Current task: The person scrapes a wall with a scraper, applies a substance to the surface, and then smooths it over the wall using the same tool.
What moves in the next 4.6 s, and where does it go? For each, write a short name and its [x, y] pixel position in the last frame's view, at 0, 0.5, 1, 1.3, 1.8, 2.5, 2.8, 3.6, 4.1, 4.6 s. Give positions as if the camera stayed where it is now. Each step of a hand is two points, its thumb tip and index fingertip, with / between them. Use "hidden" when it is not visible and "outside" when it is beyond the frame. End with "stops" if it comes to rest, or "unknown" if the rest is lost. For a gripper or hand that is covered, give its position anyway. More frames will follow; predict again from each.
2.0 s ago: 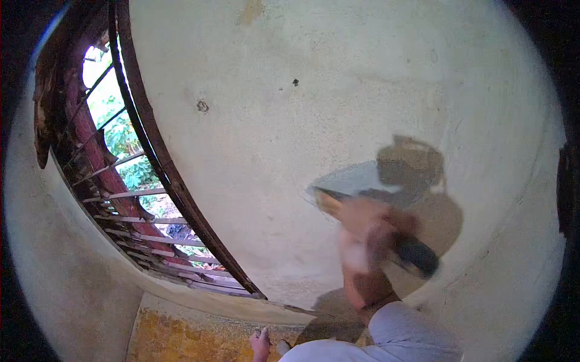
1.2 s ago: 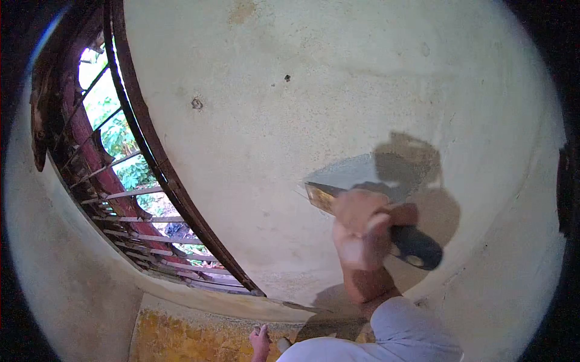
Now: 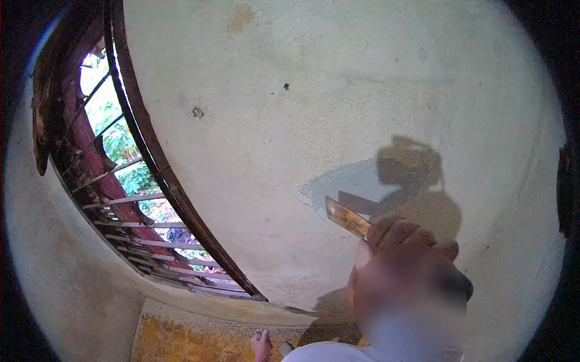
black-handled metal scraper: [372, 233] [343, 209] [365, 212] [396, 205] [437, 199] [313, 291] [330, 318] [373, 324] [374, 307] [385, 268]
small white squeeze tube: [258, 335] [258, 335] [258, 335] [258, 337] [260, 336] [265, 337] [268, 334] [304, 295] [313, 303] [318, 299]
left hand: [267, 330]/[267, 338] [266, 331]/[267, 338] [266, 331]/[267, 338] [268, 333]/[267, 340] [269, 332]/[267, 338] [274, 332]/[272, 340] [278, 330]/[275, 337] [309, 303]/[302, 305] [318, 312]/[311, 311] [320, 309]/[313, 308]
right hand: [423, 266]/[413, 260] [366, 214]/[369, 222] [403, 210]/[399, 226] [454, 208]/[435, 222] [479, 195]/[463, 206] [299, 304]/[306, 293] [324, 326]/[326, 317] [361, 327]/[367, 320] [370, 305]/[365, 308] [379, 265]/[374, 278]

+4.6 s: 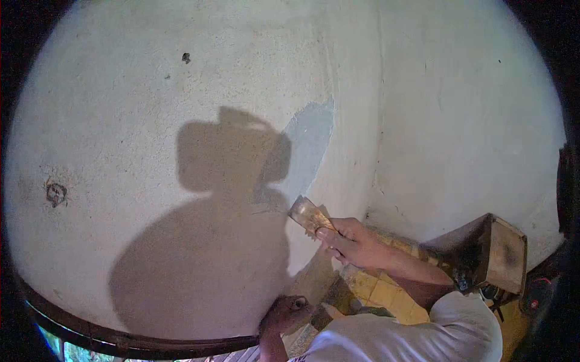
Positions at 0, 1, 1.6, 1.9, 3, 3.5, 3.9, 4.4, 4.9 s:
black-handled metal scraper: [328, 230] [344, 242] [320, 231] [327, 230] [325, 229] [347, 232] [344, 232] [333, 223] [350, 234]
right hand: [322, 233]/[327, 246] [339, 241]/[349, 258] [316, 232]/[328, 249] [320, 228]/[331, 244] [320, 229]/[330, 247] [333, 233]/[342, 251] [327, 233]/[335, 246] [324, 222]/[339, 240] [337, 234]/[351, 250]

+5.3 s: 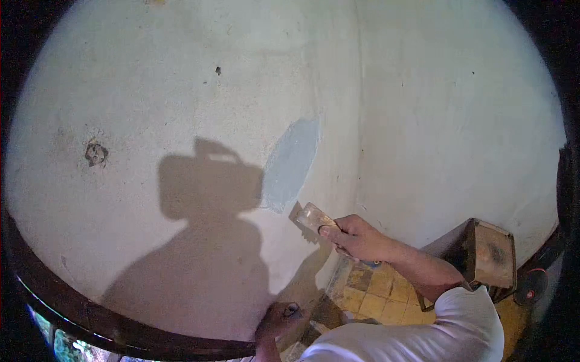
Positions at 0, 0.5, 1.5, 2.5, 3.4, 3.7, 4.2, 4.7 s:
black-handled metal scraper: [332, 232] [307, 219] [311, 222] [322, 226] [327, 227] [323, 227] [324, 314] [325, 292]
small white squeeze tube: [294, 311] [294, 309] [293, 310] [296, 312] [296, 316] [293, 315] [294, 328] [300, 315]
left hand: [304, 311]/[295, 318] [304, 311]/[298, 317] [306, 312]/[300, 317] [306, 315]/[301, 319] [308, 315]/[301, 320] [305, 313]/[293, 320] [295, 325]/[294, 321] [293, 305]/[297, 306]
right hand: [319, 229]/[330, 245] [305, 221]/[312, 235] [303, 224]/[314, 240] [309, 229]/[321, 243] [317, 229]/[330, 246] [314, 232]/[326, 247] [323, 318]/[322, 316] [335, 285]/[318, 285]

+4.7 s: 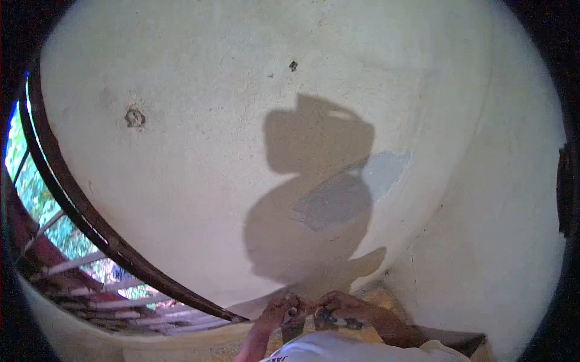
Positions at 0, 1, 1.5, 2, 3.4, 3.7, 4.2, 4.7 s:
black-handled metal scraper: [322, 312] [375, 239] [401, 236] [396, 234] [352, 230] [390, 240] [383, 230] [375, 230]
small white squeeze tube: [291, 314] [312, 348] [310, 349] [303, 349] stops
left hand: [292, 303]/[295, 305] [307, 333]/[313, 325] [299, 335]/[310, 327] [295, 335]/[306, 329] stops
right hand: [333, 312]/[322, 303] [365, 253]/[369, 246] [440, 249]/[422, 241] [442, 265]/[425, 239] [375, 242]/[385, 236] [411, 256]/[402, 241] [419, 267]/[417, 246] [386, 261]/[383, 244]

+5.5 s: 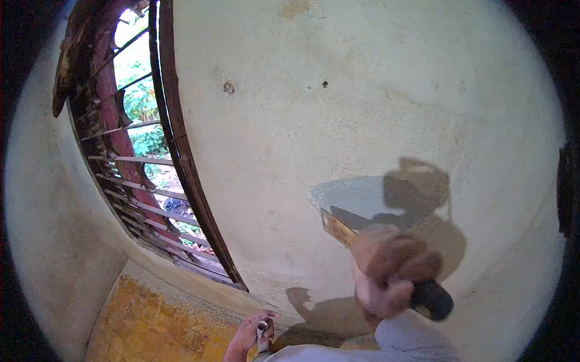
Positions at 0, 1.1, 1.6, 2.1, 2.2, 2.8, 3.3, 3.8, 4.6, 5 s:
black-handled metal scraper: [361, 246] [358, 238] [340, 226] [351, 223] [334, 217] [343, 236] [347, 241] [359, 248] [345, 232] [322, 215]
right hand: [369, 286]/[378, 272] [384, 271]/[383, 259] [341, 243]/[361, 242] [387, 253]/[376, 249] [355, 232]/[363, 234] [363, 270]/[371, 260] [371, 289]/[379, 268] [380, 301]/[390, 281] [371, 282]/[375, 267] [339, 243]/[353, 239]

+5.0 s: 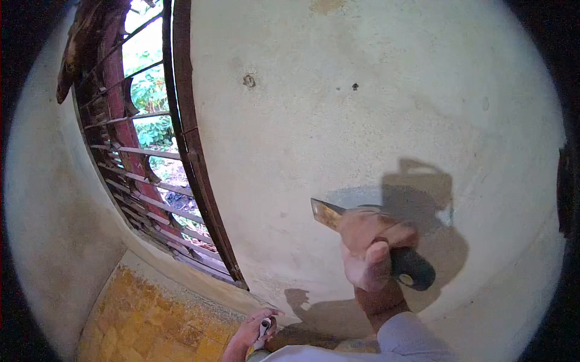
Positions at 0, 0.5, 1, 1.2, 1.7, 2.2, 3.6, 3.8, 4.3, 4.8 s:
black-handled metal scraper: [349, 226] [360, 230] [375, 260] [367, 244] [355, 237] [352, 226] [351, 227] [374, 246] [346, 227] [345, 227]
small white squeeze tube: [265, 328] [264, 329] [257, 331] [258, 333] [258, 337] [246, 321] [246, 271] stops
left hand: [269, 314]/[281, 316] [268, 316]/[281, 316] [261, 318]/[274, 319] [262, 318]/[275, 320] [261, 324]/[274, 325] [253, 309]/[265, 312] [249, 259]/[255, 267] stops
right hand: [367, 257]/[377, 251] [398, 259]/[399, 252] [401, 315]/[403, 292] [370, 277]/[388, 266] [388, 260]/[378, 257] [394, 249]/[393, 250] [419, 274]/[394, 265] [434, 289]/[409, 278] [415, 256]/[388, 251] [412, 268]/[387, 257]

